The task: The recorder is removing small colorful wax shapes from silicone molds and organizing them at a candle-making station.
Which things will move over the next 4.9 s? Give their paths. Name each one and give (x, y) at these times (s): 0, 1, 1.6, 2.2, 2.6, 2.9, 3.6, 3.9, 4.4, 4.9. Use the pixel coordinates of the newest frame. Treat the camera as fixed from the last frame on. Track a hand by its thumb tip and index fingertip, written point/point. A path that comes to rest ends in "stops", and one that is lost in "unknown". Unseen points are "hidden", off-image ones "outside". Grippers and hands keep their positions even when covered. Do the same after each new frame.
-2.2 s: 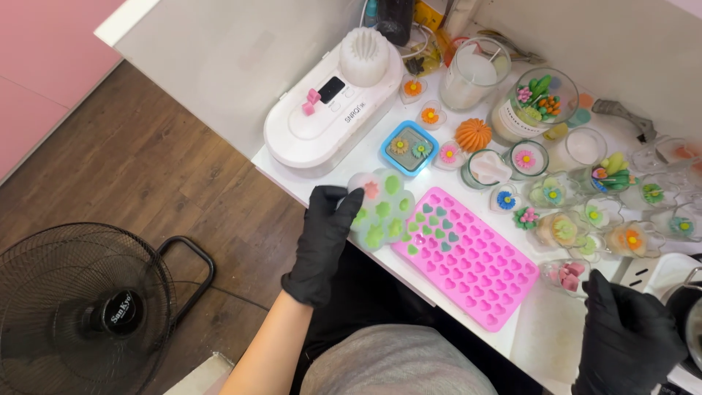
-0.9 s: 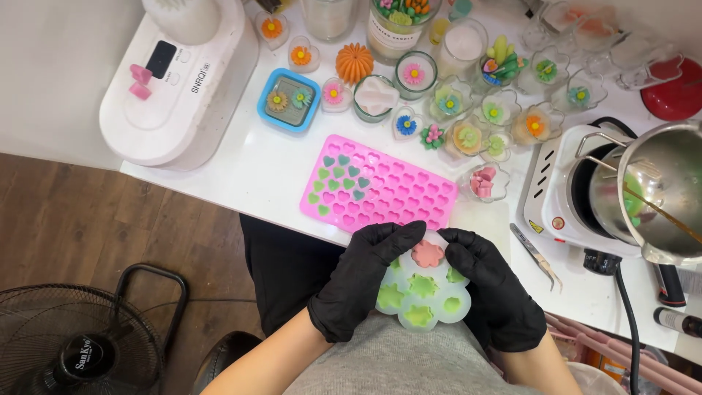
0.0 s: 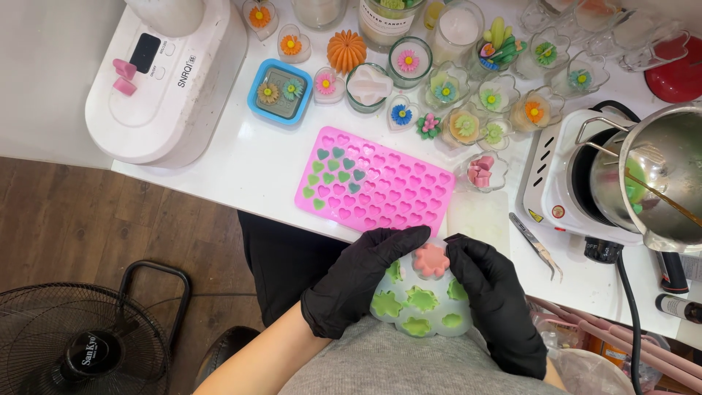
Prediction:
translucent silicone succulent mold: (421, 294) (423, 287) (421, 287) (416, 276) (420, 260) (422, 255) (425, 276) (421, 281) stops
pink wax succulent: (431, 260) (436, 250) (436, 246) (492, 175) (496, 169) stops
green spiky wax succulent: (456, 290) hidden hidden (446, 266) (446, 245) (442, 231) (432, 255) (428, 253) (430, 249) (425, 243)
green rosette wax succulent: (451, 320) (453, 312) (449, 305) (447, 299) (453, 277) (458, 265) (457, 272) (458, 271) hidden hidden
green leafy wax succulent: (416, 326) (417, 319) (420, 317) (414, 308) (425, 292) (434, 288) (450, 296) (449, 299) (450, 300) hidden
large green wax succulent: (386, 304) (390, 297) (391, 298) (383, 290) (390, 280) (398, 280) (418, 305) (418, 310) stops
left hand: (417, 237)/(421, 258) (424, 227)/(425, 254) (413, 224)/(426, 241) (407, 221)/(417, 237) (398, 214)/(409, 223) (389, 212)/(410, 214) (437, 242)/(425, 235) (426, 227)/(426, 235) (425, 224)/(429, 234) (418, 220)/(426, 232)
right hand: (457, 261)/(449, 246) (454, 251)/(464, 231) (424, 252)/(435, 231) (500, 174)/(504, 161) (507, 171)/(512, 152) (503, 193)/(519, 158) (453, 255)/(450, 233) (453, 254)/(443, 235) (451, 253)/(452, 230) (422, 276)/(446, 227)

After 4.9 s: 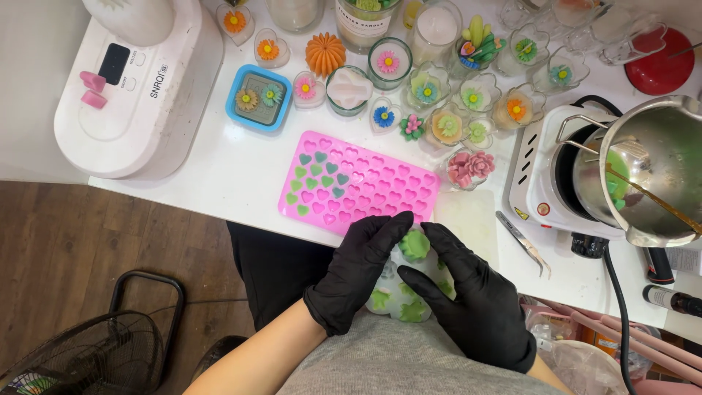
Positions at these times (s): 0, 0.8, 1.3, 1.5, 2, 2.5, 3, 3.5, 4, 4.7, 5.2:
translucent silicone succulent mold: (406, 282) (405, 280) (404, 281) (404, 279) (408, 271) (325, 249) (318, 247) (351, 224) (403, 220) (390, 241) (392, 246)
green spiky wax succulent: (414, 245) (424, 249) (423, 249) (426, 249) (447, 232) (426, 163) (422, 86) (426, 91) stops
green rosette wax succulent: hidden hidden hidden hidden hidden (340, 218) (329, 213) (362, 188) (408, 192) (396, 210) (396, 211)
green leafy wax succulent: hidden hidden hidden hidden (438, 282) (358, 245) (351, 240) (386, 215) hidden hidden hidden
large green wax succulent: (412, 312) (415, 312) (414, 314) (414, 312) (410, 303) (341, 275) (339, 274) (376, 253) (437, 237) hidden hidden
left hand: (405, 223)/(415, 233) (408, 224)/(411, 227) (406, 222)/(411, 235) (407, 221)/(412, 232) (399, 219)/(390, 235) (286, 211)/(298, 213) (263, 210)/(288, 201) (298, 183)/(328, 174) (363, 194)/(375, 176) (389, 191)/(391, 206) (380, 193)/(391, 196)
right hand: (411, 279)/(432, 229) (414, 267)/(429, 227) (415, 266)/(428, 228) (416, 262)/(428, 227) (456, 243)/(450, 214) (423, 181)/(429, 140) (429, 90)/(435, 64) (453, 88)/(465, 77) (422, 202)/(425, 160) (400, 241)/(403, 206) (388, 236)/(405, 196)

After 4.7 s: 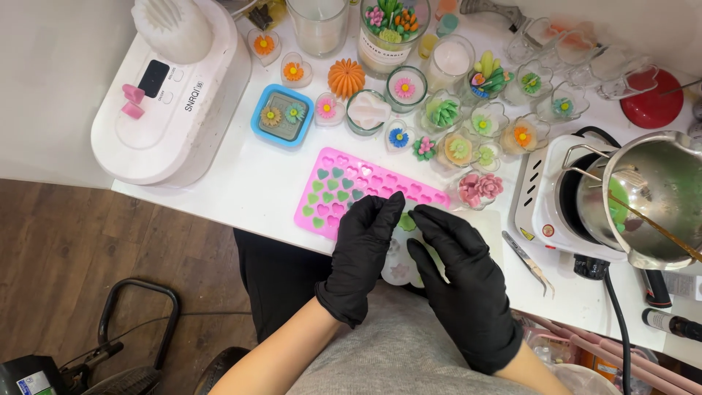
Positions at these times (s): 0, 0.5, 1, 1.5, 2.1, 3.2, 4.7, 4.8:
translucent silicone succulent mold: (401, 250) (402, 256) (395, 266) (395, 260) (392, 269) (403, 268) (360, 240) (363, 233)
green rosette wax succulent: (407, 221) (407, 221) (403, 228) (402, 231) (400, 235) (416, 225) (399, 128) (399, 128)
left hand: (399, 203)/(400, 217) (390, 204)/(399, 207) (378, 203)/(397, 211) (374, 201)/(393, 216) (376, 202)/(394, 220) (396, 208)/(406, 209) (311, 192)/(336, 191) (313, 191)/(340, 189)
right hand: (412, 250)/(416, 217) (400, 245)/(418, 208) (391, 246)/(407, 212) (391, 245)/(401, 211) (390, 247)/(404, 215) (404, 244)/(421, 207) (421, 128)/(417, 103) (417, 137)/(417, 105)

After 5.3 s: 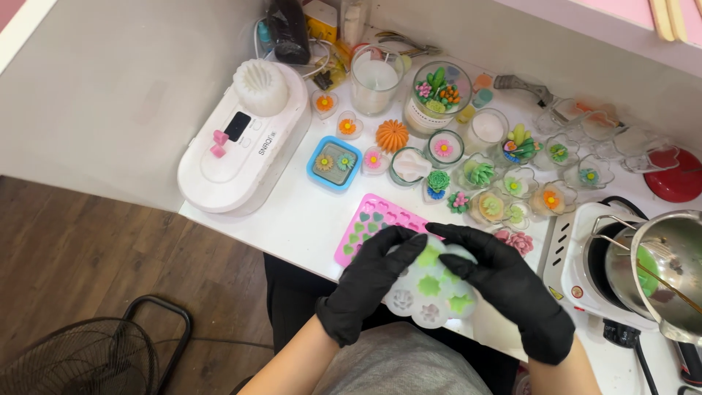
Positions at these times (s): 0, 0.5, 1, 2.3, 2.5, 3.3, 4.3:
translucent silicone succulent mold: (429, 284) (418, 272) (416, 274) (413, 267) (396, 267) (384, 261) (416, 265)
green leafy wax succulent: (428, 257) (422, 245) (419, 242) (466, 198) (452, 173) (374, 159) (374, 159)
large green wax succulent: hidden hidden hidden (431, 243) (409, 239) (391, 229) (412, 241)
left hand: (417, 242)/(421, 242) (412, 231)/(413, 240) (401, 227)/(414, 236) (385, 231)/(390, 242) (358, 231)/(373, 233) (344, 234)/(367, 227) (398, 234)/(400, 246)
right hand: (445, 263)/(438, 231) (429, 276)/(434, 231) (409, 268)/(426, 227) (474, 205)/(466, 189) (464, 173)/(459, 163) (392, 160)/(391, 147) (425, 278)/(430, 254)

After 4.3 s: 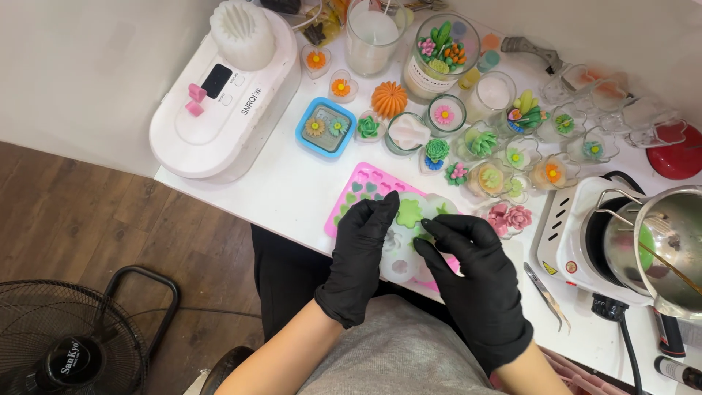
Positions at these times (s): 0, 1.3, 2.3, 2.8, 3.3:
translucent silicone succulent mold: (411, 238) (480, 245) (456, 244) (435, 235) (406, 241)
large green wax succulent: (408, 213) (466, 215) (464, 223) (441, 222) (402, 228)
long gold stirring spoon: (671, 270) outside outside stops
left hand: (393, 205)/(395, 218) (445, 208)/(450, 213) (435, 197)/(446, 207) (412, 195)/(431, 211) (381, 192)/(405, 196)
right hand: (421, 252)/(427, 226) (662, 260)/(680, 251) (454, 241)/(487, 195) (437, 242)/(458, 197) (409, 248)/(412, 197)

